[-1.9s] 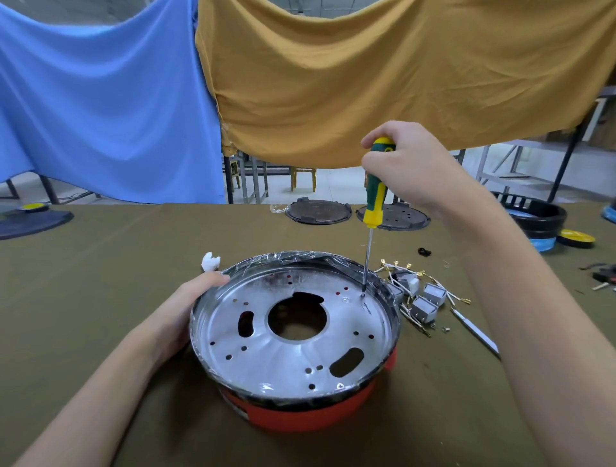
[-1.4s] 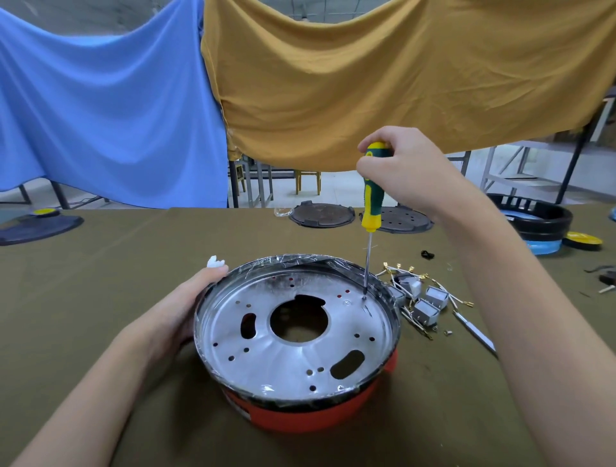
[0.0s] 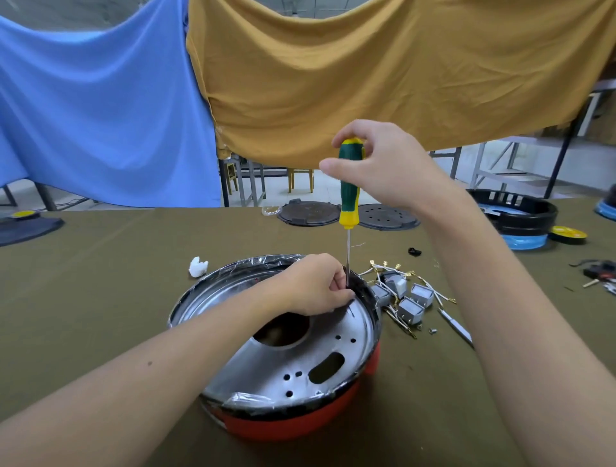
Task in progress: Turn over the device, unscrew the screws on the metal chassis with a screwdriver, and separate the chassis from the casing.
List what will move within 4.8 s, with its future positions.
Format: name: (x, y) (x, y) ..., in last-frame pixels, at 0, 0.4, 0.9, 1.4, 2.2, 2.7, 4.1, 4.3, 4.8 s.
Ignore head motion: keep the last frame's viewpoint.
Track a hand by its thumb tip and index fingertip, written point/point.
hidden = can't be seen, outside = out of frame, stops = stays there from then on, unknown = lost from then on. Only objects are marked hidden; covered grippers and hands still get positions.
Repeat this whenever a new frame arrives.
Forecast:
green and yellow screwdriver: (349, 204) (345, 190) (371, 155) (387, 215) (437, 271) (452, 308) (414, 295) (404, 270) (390, 255)
red plastic ring casing: (284, 418) (284, 418) (284, 418) (284, 418) (284, 418) (284, 418) (280, 426) (263, 424) (260, 418)
small silver screw: hidden hidden hidden (296, 246) hidden hidden hidden hidden (440, 334)
left hand: (352, 290)/(339, 296) (353, 278)/(338, 290) (311, 281)/(310, 285) (286, 245)/(294, 240) (329, 309)/(330, 313) (297, 341)/(286, 323) (215, 313)/(221, 330) (189, 329)/(186, 332) (219, 271)/(225, 260)
right hand: (325, 156)/(330, 141) (341, 146)/(327, 121) (372, 114)/(394, 89) (395, 219)/(389, 220) (407, 283)/(410, 293) (450, 331)/(453, 334) (379, 314)/(388, 317) (368, 290)/(389, 286) (377, 264)/(375, 256)

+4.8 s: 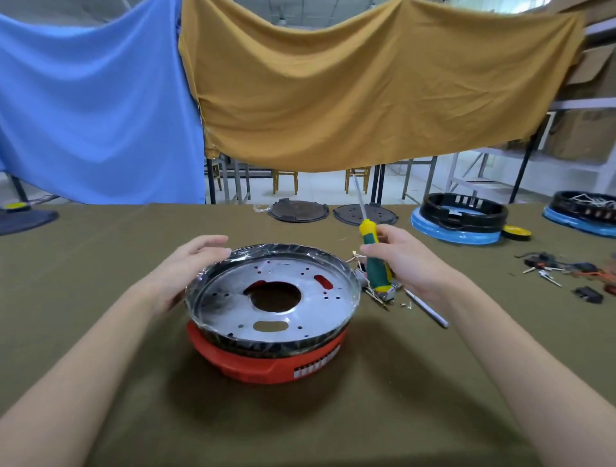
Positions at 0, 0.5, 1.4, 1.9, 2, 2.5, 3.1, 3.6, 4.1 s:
green and yellow screwdriver: (371, 241) (352, 196) (343, 207) (345, 210) (344, 211) (350, 212) (357, 211) (341, 210) (352, 212)
left hand: (230, 253)/(233, 245) (220, 261)/(240, 241) (238, 287)/(254, 292) (244, 287)/(254, 292) (236, 289)/(252, 293) (260, 290)/(267, 287) (326, 334)/(330, 282) stops
right hand: (361, 248)/(359, 242) (361, 159)/(374, 160) (327, 161)/(331, 159) (332, 165)/(336, 163) (331, 165)/(335, 162) (347, 162)/(357, 159) (354, 158)/(366, 160) (324, 172)/(331, 165) (333, 164)/(360, 170)

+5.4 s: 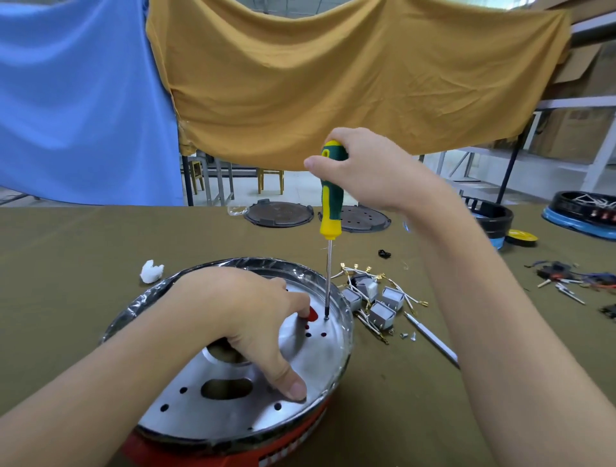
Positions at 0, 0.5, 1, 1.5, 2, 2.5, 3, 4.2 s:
green and yellow screwdriver: (331, 217) (330, 216) (344, 217) (333, 217) (334, 218) (339, 217) (333, 217) (332, 216)
right hand: (306, 158)/(328, 173) (296, 156)/(340, 168) (330, 154)/(347, 170) (326, 159)/(311, 161) (323, 164)/(311, 159) (324, 166)/(316, 148) (301, 169)/(305, 148) (301, 160)/(308, 156)

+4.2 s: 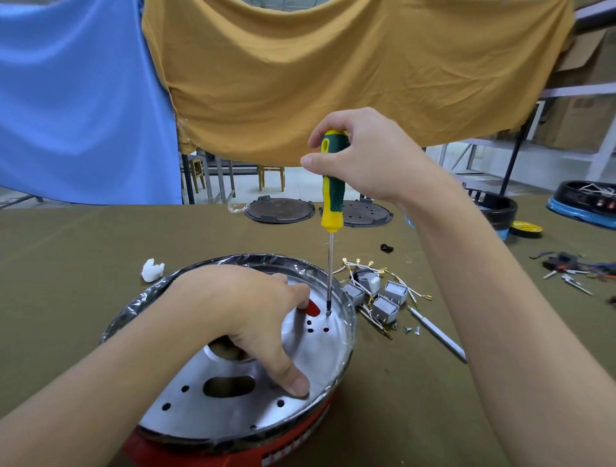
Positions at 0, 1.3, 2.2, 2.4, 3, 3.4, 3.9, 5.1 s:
left hand: (304, 396)/(303, 308) (303, 395)/(305, 307) (305, 396)/(305, 307) (305, 397)/(306, 308) (305, 394)/(306, 307) (304, 397)/(305, 308) (305, 396)/(308, 306) (328, 313)/(325, 310)
right hand: (299, 153)/(307, 149) (324, 143)/(316, 145) (323, 144)/(307, 140) (295, 150)/(302, 155) (292, 151)/(304, 149) (291, 151)/(302, 152) (292, 154)/(302, 149) (292, 146)/(298, 144)

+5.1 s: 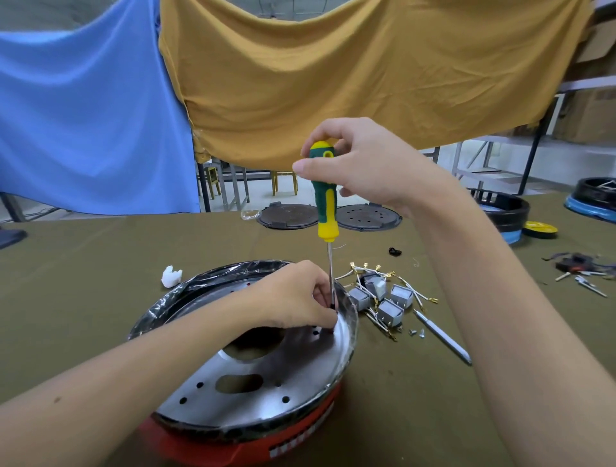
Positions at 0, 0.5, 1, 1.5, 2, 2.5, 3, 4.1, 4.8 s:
green and yellow screwdriver: (327, 220) (331, 193) (368, 191) (422, 252) (486, 269) (458, 271) (442, 301) (387, 402) (387, 402)
round metal chassis plate: (244, 345) (244, 345) (244, 345) (244, 345) (244, 345) (244, 345) (244, 345) (240, 341) (173, 307)
red plastic ring casing: (241, 450) (241, 450) (241, 450) (241, 450) (241, 450) (241, 450) (241, 450) (231, 446) (243, 355)
small silver screw: (333, 316) (320, 292) (307, 270) hidden hidden hidden hidden hidden hidden
left hand: (333, 317)/(330, 314) (334, 293)/(321, 303) (311, 272)/(308, 279) (298, 272)/(308, 278) (382, 293)/(392, 327) (327, 307)/(322, 324) (299, 355)/(305, 345) (156, 345)/(188, 321) (91, 353)/(124, 318)
right hand: (294, 161)/(300, 158) (328, 134)/(312, 113) (390, 143)/(395, 134) (455, 241)/(450, 256) (379, 317)/(434, 313) (413, 316)/(429, 311) (420, 321)/(437, 330) (338, 327)/(334, 339) (341, 334)/(326, 324)

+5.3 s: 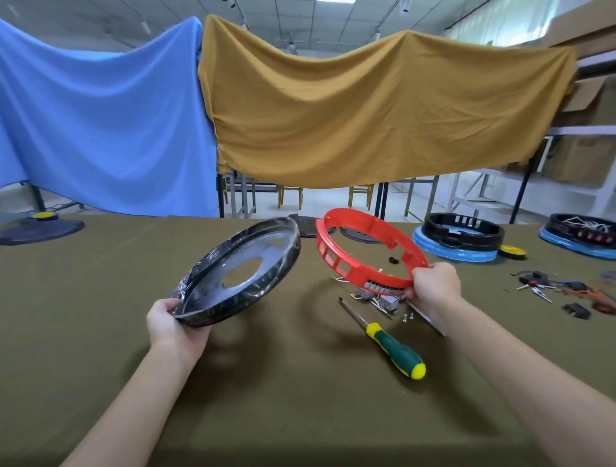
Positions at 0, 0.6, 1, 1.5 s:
round metal chassis plate: (239, 272) (259, 283) (268, 284) (277, 280)
red plastic ring casing: (371, 252) (369, 265) (375, 278) (381, 274)
left hand: (188, 302)/(197, 283) (213, 282)/(217, 273) (236, 283)/(222, 257) (268, 312)/(259, 302)
right hand: (420, 275)/(414, 276) (416, 271)/(422, 257) (424, 273)/(429, 269) (382, 288)/(376, 283)

